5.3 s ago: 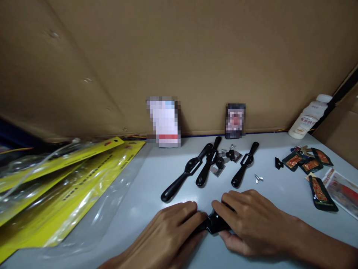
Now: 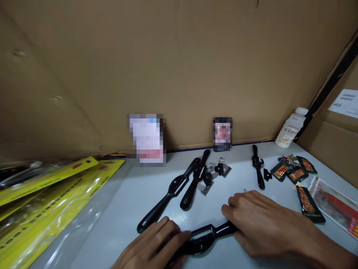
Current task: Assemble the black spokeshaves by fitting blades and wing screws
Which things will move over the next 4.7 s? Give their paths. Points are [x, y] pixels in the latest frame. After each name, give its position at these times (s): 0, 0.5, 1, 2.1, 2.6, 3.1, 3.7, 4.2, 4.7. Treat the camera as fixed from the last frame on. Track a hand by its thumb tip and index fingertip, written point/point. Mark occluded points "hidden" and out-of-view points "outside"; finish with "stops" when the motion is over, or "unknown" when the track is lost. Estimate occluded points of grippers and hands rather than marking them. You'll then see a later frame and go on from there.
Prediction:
black blade clamp cap: [219, 169] [219, 169] [219, 169] [219, 169] [219, 169] [219, 169] [219, 169] [229, 179] [231, 178]
silver wing screw: [246, 191] [246, 191] [248, 192] [237, 189] stops
right hand: [244, 230]/[235, 228] [239, 166]/[238, 170] [254, 198]/[248, 190] [239, 164]/[238, 167] [235, 168]/[232, 170] [233, 170]/[228, 168] [232, 172]/[224, 170] [236, 173]/[227, 174] [235, 173]/[225, 165]

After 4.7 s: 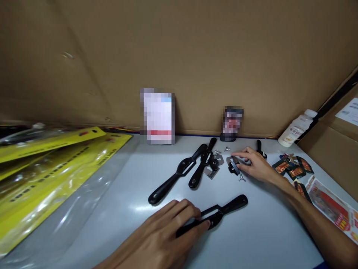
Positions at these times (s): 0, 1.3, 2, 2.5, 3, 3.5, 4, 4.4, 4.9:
slotted steel blade: [232, 161] [219, 190] [213, 207] [213, 225] [213, 229] [214, 233] stops
right hand: [238, 164]/[230, 155] [221, 199]/[217, 183] [215, 200]/[206, 196] [213, 211]/[206, 216] [217, 241]/[204, 221] [217, 243]/[206, 227] [216, 244]/[207, 228] [222, 198]/[220, 188] [229, 173]/[232, 171]

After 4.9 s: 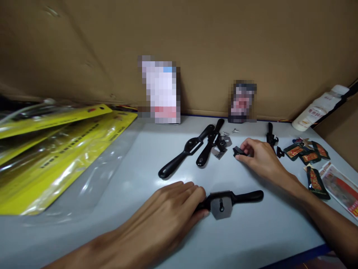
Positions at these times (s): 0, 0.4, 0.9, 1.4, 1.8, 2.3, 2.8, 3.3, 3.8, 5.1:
black spokeshave: [221, 202] [219, 202] [218, 203] [218, 202] [220, 200] [220, 202] [217, 202] [217, 203] [213, 201] [216, 202]
slotted steel blade: [222, 208] [221, 211] [220, 212] [220, 212] [221, 211] [221, 212] [220, 214] [218, 214] hidden hidden
black blade clamp cap: [239, 152] [221, 200] [220, 207] [220, 205] [221, 205] [221, 205] [219, 207] [218, 208] [213, 203] [216, 206]
silver wing screw: [250, 160] [250, 160] [250, 160] [250, 160] [251, 159] [236, 173] [222, 206] [217, 208] [213, 208] [220, 208]
right hand: [237, 156]/[240, 153] [225, 190]/[225, 197] [222, 200]/[219, 208] [228, 187]/[226, 193] [256, 157]/[251, 155] [240, 173]/[230, 176] [230, 204]/[219, 214] [232, 206]/[217, 218] [222, 211]/[220, 217] [219, 211]/[213, 212]

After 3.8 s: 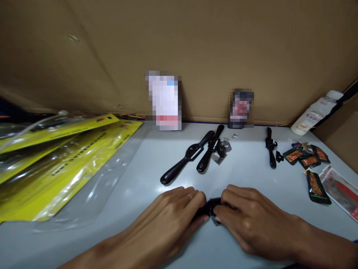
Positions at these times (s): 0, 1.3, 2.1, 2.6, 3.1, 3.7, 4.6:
black blade clamp cap: [213, 208] [217, 211] [217, 210] [218, 211] [219, 212] [220, 213] [217, 209]
silver wing screw: [214, 213] [221, 214] [221, 216] [220, 213] [220, 213] [223, 215] [220, 217]
right hand: [222, 216]/[221, 222] [219, 217]/[213, 217] [224, 222]/[222, 217] [219, 224]/[218, 220] [223, 208]/[230, 221] [223, 206]/[231, 220] [221, 222]/[231, 235]

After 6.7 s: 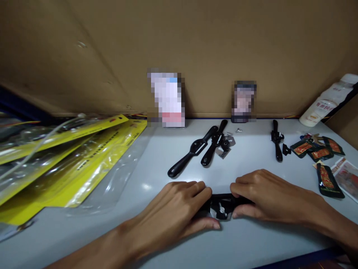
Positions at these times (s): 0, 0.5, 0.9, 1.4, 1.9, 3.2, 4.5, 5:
left hand: [224, 223]/[204, 209] [223, 223]/[204, 211] [219, 222]/[203, 214] [213, 208]/[200, 214] [212, 208]/[200, 214] [228, 222]/[209, 210] [225, 223]/[211, 214] unknown
right hand: [233, 216]/[241, 206] [231, 220]/[239, 211] [230, 220]/[239, 213] [232, 216]/[240, 213] [232, 214]/[240, 213] [226, 219]/[214, 216] [224, 217]/[221, 213] [229, 230]/[227, 216]

